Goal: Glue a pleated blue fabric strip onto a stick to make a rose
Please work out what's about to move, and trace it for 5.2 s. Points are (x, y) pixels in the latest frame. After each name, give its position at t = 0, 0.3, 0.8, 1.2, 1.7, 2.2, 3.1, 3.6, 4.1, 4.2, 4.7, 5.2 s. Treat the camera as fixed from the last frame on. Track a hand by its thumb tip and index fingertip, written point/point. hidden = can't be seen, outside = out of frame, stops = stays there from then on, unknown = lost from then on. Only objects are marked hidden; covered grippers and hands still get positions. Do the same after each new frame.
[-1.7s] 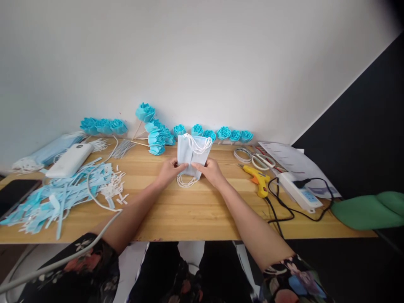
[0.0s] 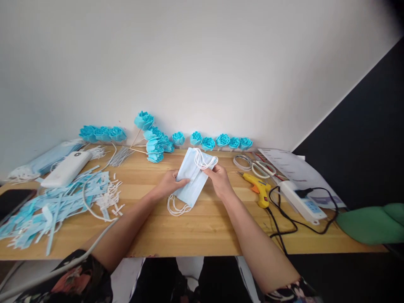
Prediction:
stack of blue face masks: (194, 177) (193, 185) (188, 172) (188, 164) (189, 162) (189, 164) (212, 159) (212, 161) (213, 161) (214, 162) (214, 163) (208, 164)
left hand: (191, 181)/(188, 179) (189, 189)/(189, 185) (187, 177)/(186, 174) (187, 171)/(187, 169) (188, 172)/(187, 170) (190, 175)/(188, 173) (178, 161)/(180, 167) (189, 170)/(186, 176) (188, 170)/(187, 180) (188, 170)/(188, 179) (190, 171)/(191, 176) (184, 167)/(178, 179)
right hand: (201, 167)/(201, 165) (222, 156)/(222, 159) (215, 156)/(205, 155) (195, 171)/(194, 172) (191, 172)/(192, 160) (191, 172)/(190, 165) (213, 160)/(215, 157) (210, 161)/(212, 159) (211, 160)/(213, 160) (213, 160)/(215, 159) (212, 161)/(213, 162) (210, 161)/(209, 163)

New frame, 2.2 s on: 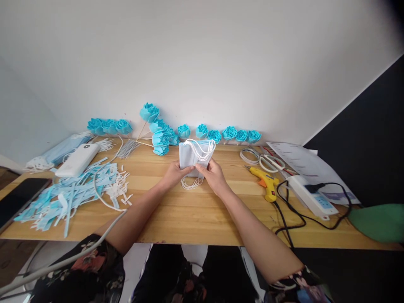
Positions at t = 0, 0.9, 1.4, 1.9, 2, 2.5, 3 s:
stack of blue face masks: (195, 157) (219, 152) (219, 154) (220, 154) (221, 155) (221, 156) (215, 157)
left hand: (197, 168)/(194, 166) (185, 153)/(187, 160) (196, 162)/(192, 169) (195, 163)/(193, 172) (194, 163)/(194, 171) (196, 163)/(197, 169) (191, 159)/(185, 172)
right hand: (197, 164)/(196, 158) (220, 153)/(222, 150) (217, 154)/(219, 152) (218, 153)/(220, 153) (220, 153)/(222, 152) (219, 154)/(219, 155) (216, 154)/(215, 156)

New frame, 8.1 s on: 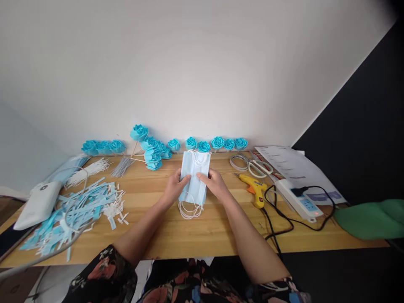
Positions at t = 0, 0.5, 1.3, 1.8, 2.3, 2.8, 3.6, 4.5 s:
stack of blue face masks: (194, 178) (199, 192) (193, 178) (198, 177) (221, 162) (219, 163) (216, 165) (204, 171)
left hand: (193, 176)/(191, 174) (199, 189)/(199, 185) (192, 177)/(191, 172) (196, 182)/(193, 179) (193, 179)/(192, 180) (196, 178)/(198, 182) (187, 171)/(190, 178) (193, 174)/(193, 176)
right hand: (198, 174)/(200, 177) (219, 162)/(219, 163) (202, 169)/(199, 167) (200, 171)/(200, 170) (226, 158)/(226, 154) (224, 159)/(226, 155) (222, 160)/(224, 157) (206, 166)/(206, 166)

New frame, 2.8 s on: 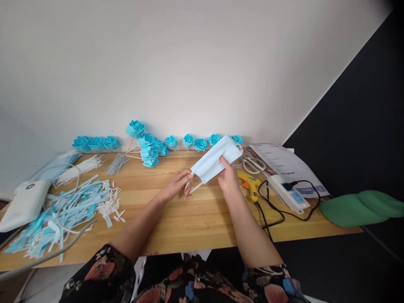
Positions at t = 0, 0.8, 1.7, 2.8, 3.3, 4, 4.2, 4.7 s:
stack of blue face masks: (216, 159) (213, 161) (201, 168) (192, 170) (191, 165) (196, 170) (201, 162) (206, 159)
left hand: (194, 174)/(195, 178) (185, 167)/(187, 174) (191, 170)/(190, 172) (181, 171)/(178, 174) (184, 168)/(180, 173) (188, 171)/(187, 174) (183, 165)/(183, 178) (182, 166)/(179, 178)
right hand: (221, 156)/(222, 152) (219, 156)/(221, 153) (203, 162)/(203, 162) (223, 156)/(223, 152) (198, 165)/(196, 164) (196, 169)/(197, 167) (200, 166)/(202, 164) (205, 162)/(207, 160)

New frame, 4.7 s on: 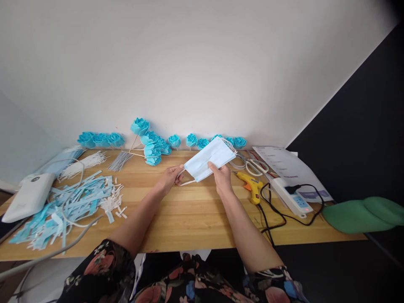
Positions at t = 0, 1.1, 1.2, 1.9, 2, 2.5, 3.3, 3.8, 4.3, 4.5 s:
stack of blue face masks: (210, 159) (199, 168) (200, 168) (199, 168) (199, 167) (198, 166) stops
white-handled scissors: (255, 166) (251, 165) (251, 165) (240, 172) (225, 179) (201, 186) (196, 181) (191, 175) stops
right hand: (208, 162)/(210, 160) (249, 162)/(249, 161) (251, 166)/(251, 162) (235, 172)/(230, 161) (221, 183)/(215, 174) (200, 182)/(195, 191) (191, 175)/(189, 184) (186, 169)/(185, 178) stops

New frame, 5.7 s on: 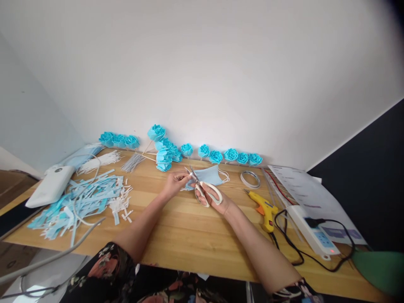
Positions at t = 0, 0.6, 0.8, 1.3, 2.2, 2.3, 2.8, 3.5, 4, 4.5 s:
stack of blue face masks: (207, 176) (206, 177) (207, 177) (207, 177) (209, 179) (210, 178) (201, 179) (199, 180) (201, 179) (201, 179)
white-handled scissors: (201, 186) (201, 187) (202, 186) (201, 187) (202, 186) (203, 186) (218, 176) (216, 215) (217, 208) (217, 208)
left hand: (193, 175)/(193, 181) (194, 177)/(194, 183) (195, 178)/(194, 185) (195, 178)/(194, 185) (196, 179)/(194, 186) (193, 177)/(192, 183) (188, 174)/(186, 180) (178, 164)/(180, 171) (174, 158)/(176, 164) (173, 157)/(175, 165)
right hand: (202, 183)/(194, 187) (200, 183)/(193, 188) (201, 183)/(194, 187) (200, 182)/(194, 187) (203, 182)/(194, 187) (206, 181)/(195, 186) (213, 178)/(214, 168) (201, 198)/(196, 186) (181, 193)/(182, 181) (186, 187)/(184, 185)

